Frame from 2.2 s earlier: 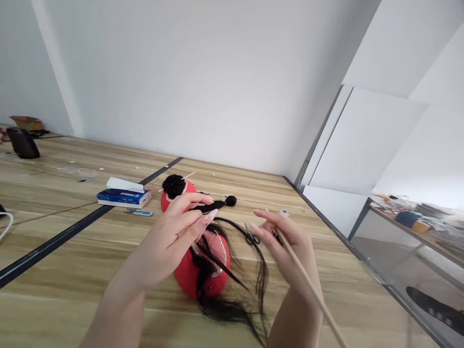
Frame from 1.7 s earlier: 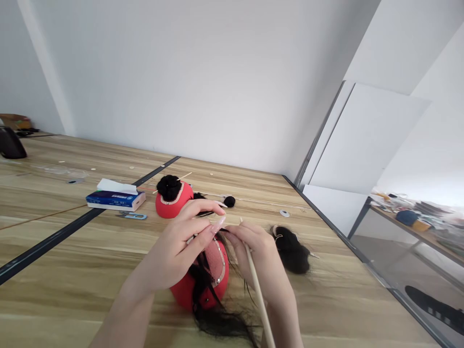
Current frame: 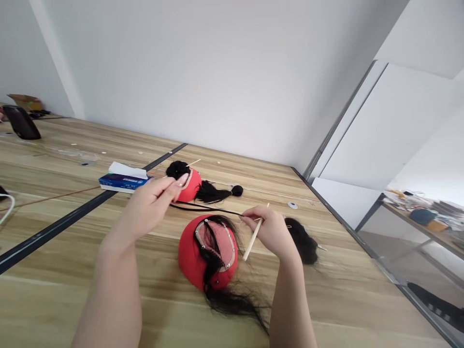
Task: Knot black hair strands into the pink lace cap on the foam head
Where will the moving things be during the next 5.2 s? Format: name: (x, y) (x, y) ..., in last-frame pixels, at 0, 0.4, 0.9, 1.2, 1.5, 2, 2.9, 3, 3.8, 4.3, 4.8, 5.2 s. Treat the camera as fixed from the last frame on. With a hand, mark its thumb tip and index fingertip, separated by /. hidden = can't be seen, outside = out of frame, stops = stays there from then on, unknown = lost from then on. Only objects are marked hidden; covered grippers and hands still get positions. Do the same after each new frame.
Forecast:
wooden-handled hair hook: (255, 234) (280, 211) (303, 253) (274, 263) (260, 271) (256, 313) (349, 298) (328, 279) (279, 266) (280, 290) (276, 276) (277, 252)
long black hair strand: (207, 209) (125, 243) (219, 325) (183, 255) (154, 249) (168, 280) (233, 331) stops
left hand: (182, 184)/(171, 202) (121, 185)/(118, 198) (217, 210)/(206, 226) (170, 203)/(158, 222) (131, 200)/(125, 214) (150, 197)/(144, 214) (229, 282)/(226, 295) (229, 282)/(225, 296) stops
right hand: (244, 218)/(240, 220) (274, 199)/(263, 203) (273, 218)/(258, 225) (253, 233)/(248, 255) (243, 242)/(237, 264) (241, 279)/(231, 300) (359, 268)/(315, 243) (334, 252)/(295, 234) (255, 240)/(243, 250) (256, 251)/(239, 257) (256, 245)/(242, 251) (247, 241)/(244, 251)

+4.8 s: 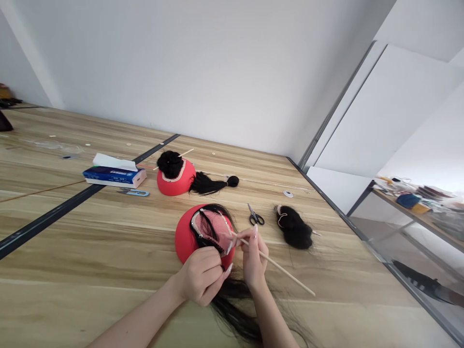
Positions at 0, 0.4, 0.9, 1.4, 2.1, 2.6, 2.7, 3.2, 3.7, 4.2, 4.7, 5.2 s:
wooden-handled hair hook: (273, 262) (273, 239) (261, 238) (263, 238) (264, 245) (264, 249) (265, 249) (264, 249) (263, 240) (258, 231) stops
long black hair strand: (232, 315) (233, 315) (232, 313) (233, 314) (233, 315) (233, 314) (233, 314) (232, 313) (232, 313) (230, 306) (228, 293) (215, 297)
left hand: (224, 271)/(221, 285) (224, 271)/(220, 286) (223, 272)/(218, 287) (223, 271)/(219, 286) (223, 272)/(218, 288) (223, 272)/(218, 288) (223, 271)/(219, 288) (223, 272)/(218, 287) (223, 272)/(218, 287) (211, 255)/(213, 272) (194, 227)/(189, 249) (214, 249)/(216, 253)
right hand: (253, 233)/(238, 240) (243, 230)/(241, 240) (231, 235)/(229, 245) (233, 235)/(230, 247) (229, 237)/(228, 246) (228, 239)/(225, 246) (227, 239)/(225, 246) (228, 239)/(225, 248) (232, 234)/(226, 246) (241, 228)/(231, 240) (245, 228)/(232, 239) (246, 226)/(235, 236)

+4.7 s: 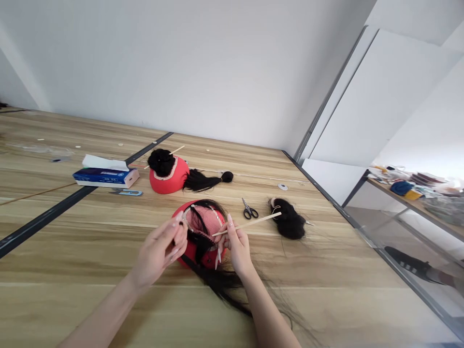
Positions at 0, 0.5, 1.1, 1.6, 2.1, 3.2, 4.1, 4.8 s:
wooden-handled hair hook: (247, 224) (246, 222) (247, 220) (249, 219) (249, 219) (243, 207) (246, 217) (241, 216)
long black hair strand: (214, 284) (205, 289) (211, 296) (213, 316) (214, 321) (216, 326) (220, 334) (217, 338)
left hand: (180, 223)/(176, 245) (204, 243)/(207, 247) (205, 243)/(207, 245) (216, 283)/(214, 284) (222, 282)/(214, 297) (224, 278)/(216, 294) (228, 291)/(220, 309) (223, 288)/(213, 309)
right hand: (232, 222)/(222, 233) (234, 220)/(225, 230) (235, 219)/(228, 229) (239, 216)/(233, 226) (238, 216)/(231, 226) (232, 211)/(228, 223) (237, 216)/(231, 225) (233, 216)/(228, 224)

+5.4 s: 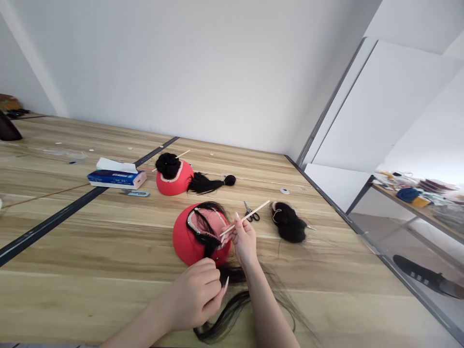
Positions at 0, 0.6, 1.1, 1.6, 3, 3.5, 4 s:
wooden-handled hair hook: (245, 217) (244, 206) (253, 202) (307, 155) (327, 266) (218, 291) (302, 244)
long black hair strand: (216, 331) (212, 329) (212, 331) (212, 329) (211, 306) (191, 280) (158, 225)
left hand: (223, 283)/(214, 303) (218, 280)/(214, 296) (220, 280)/(213, 297) (220, 275)/(214, 289) (172, 247)/(172, 268) (180, 251)/(184, 259) (135, 234)/(137, 246)
right hand: (237, 216)/(233, 226) (227, 209)/(231, 213) (241, 199)/(244, 205) (277, 156)/(280, 166) (301, 210)/(295, 198) (205, 256)/(194, 262) (292, 226)/(288, 221)

